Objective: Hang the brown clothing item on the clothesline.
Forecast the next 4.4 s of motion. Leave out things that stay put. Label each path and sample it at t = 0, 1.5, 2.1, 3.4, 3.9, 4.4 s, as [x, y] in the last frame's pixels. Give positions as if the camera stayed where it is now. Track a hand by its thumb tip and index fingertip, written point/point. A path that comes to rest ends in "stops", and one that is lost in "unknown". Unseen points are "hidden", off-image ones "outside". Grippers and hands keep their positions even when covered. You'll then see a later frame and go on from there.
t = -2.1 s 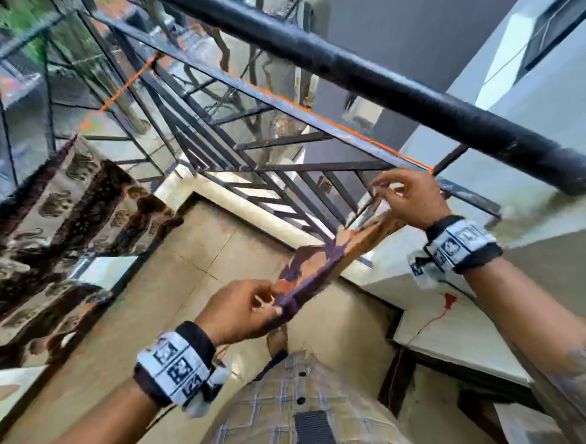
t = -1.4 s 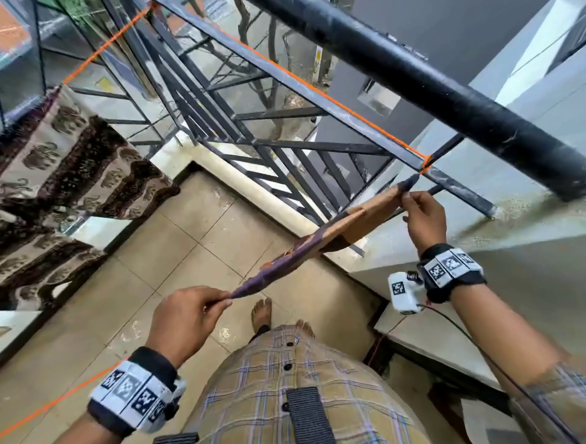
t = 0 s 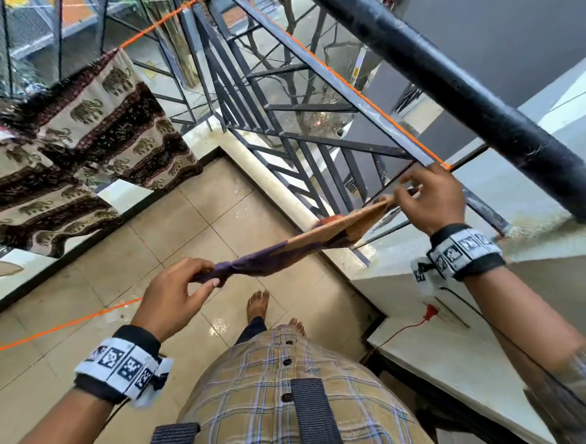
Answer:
brown and purple patterned garment: [307, 243] [315, 235] [325, 242] [307, 247] [312, 239] [320, 242]
left hand: [214, 279]/[216, 270] [211, 272]/[216, 272] [225, 257]/[223, 259] [208, 285]/[214, 300] [197, 275]/[190, 269] [219, 278]/[220, 272]
right hand: [399, 185]/[403, 182] [424, 180]/[425, 178] [433, 181]/[437, 178] [439, 185]/[431, 175] [443, 185]/[439, 173] [434, 175]/[434, 176]

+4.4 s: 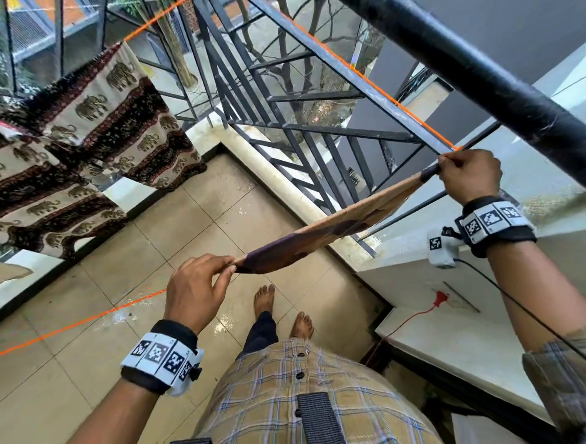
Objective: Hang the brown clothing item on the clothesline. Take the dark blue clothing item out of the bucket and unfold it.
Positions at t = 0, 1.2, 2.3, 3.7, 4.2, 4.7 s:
brown and purple patterned garment: [330, 229] [319, 241] hidden hidden hidden hidden
left hand: [232, 267]/[231, 261] [220, 273]/[219, 252] outside outside outside outside
right hand: [442, 158]/[441, 160] [413, 179]/[420, 173] outside outside outside outside

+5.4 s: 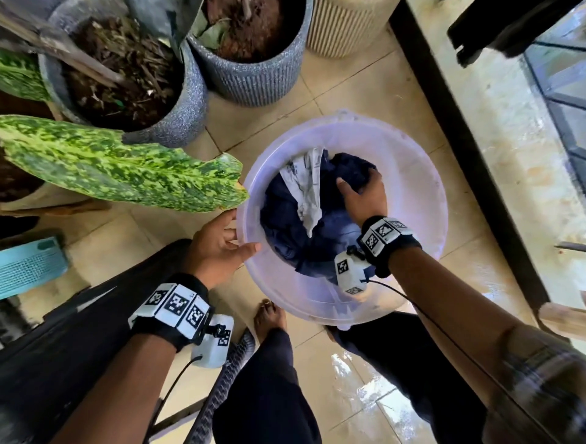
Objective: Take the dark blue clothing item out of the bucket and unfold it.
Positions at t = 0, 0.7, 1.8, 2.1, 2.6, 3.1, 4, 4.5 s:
dark blue jeans: [320, 224] [332, 237] hidden hidden hidden hidden hidden hidden
left hand: [261, 247]/[249, 212] [273, 264]/[251, 198] unknown
right hand: [337, 173]/[363, 173] [371, 257]/[376, 248] unknown

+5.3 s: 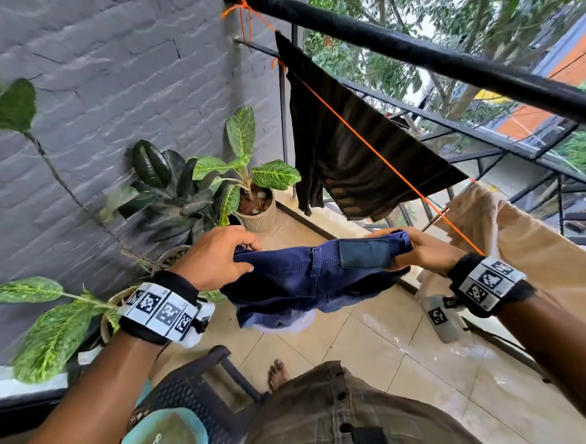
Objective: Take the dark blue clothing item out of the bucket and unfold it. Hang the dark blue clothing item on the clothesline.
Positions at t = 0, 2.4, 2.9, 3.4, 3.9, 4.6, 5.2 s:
dark blue jeans: [316, 275] outside outside [559, 344] [532, 354] [530, 354] [495, 320]

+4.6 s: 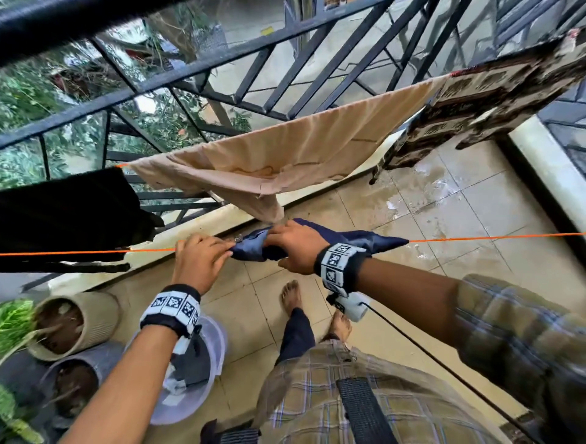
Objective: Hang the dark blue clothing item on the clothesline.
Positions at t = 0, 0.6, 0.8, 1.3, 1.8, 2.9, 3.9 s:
dark blue jeans: [316, 241] [271, 255] [280, 254] [306, 242] [319, 252] [303, 242] [358, 255]
left hand: [229, 254]/[229, 250] [199, 227]/[204, 229] [202, 242]/[210, 242] [279, 253]/[275, 239] [321, 266]/[323, 251] [313, 286]/[314, 266] [327, 230]/[330, 225]
right hand: [282, 262]/[265, 246] [298, 225]/[281, 222] [303, 232]/[296, 231] [378, 254]/[378, 244] [402, 254]/[395, 248] [415, 261]/[415, 259] [423, 235]/[425, 226]

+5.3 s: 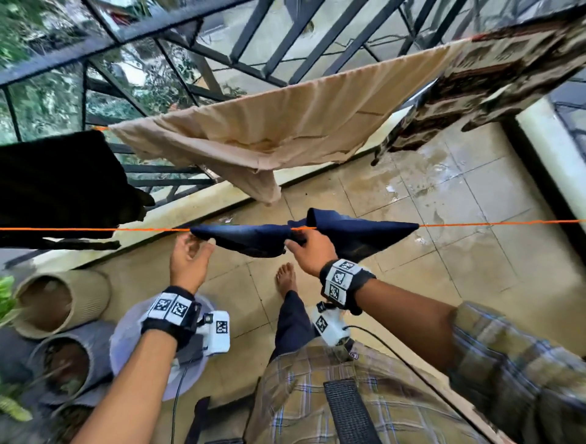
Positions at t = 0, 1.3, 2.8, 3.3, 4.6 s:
dark blue jeans: [307, 234] [287, 251] [308, 230] [308, 235] [219, 238]
left hand: [209, 244]/[198, 234] [202, 264]/[205, 261] [288, 249]/[293, 217] [290, 248]/[292, 238] [155, 237]/[167, 231]
right hand: [285, 240]/[290, 233] [272, 250]/[277, 256] [341, 242]/[336, 220] [331, 242]/[322, 233] [251, 235]/[250, 232]

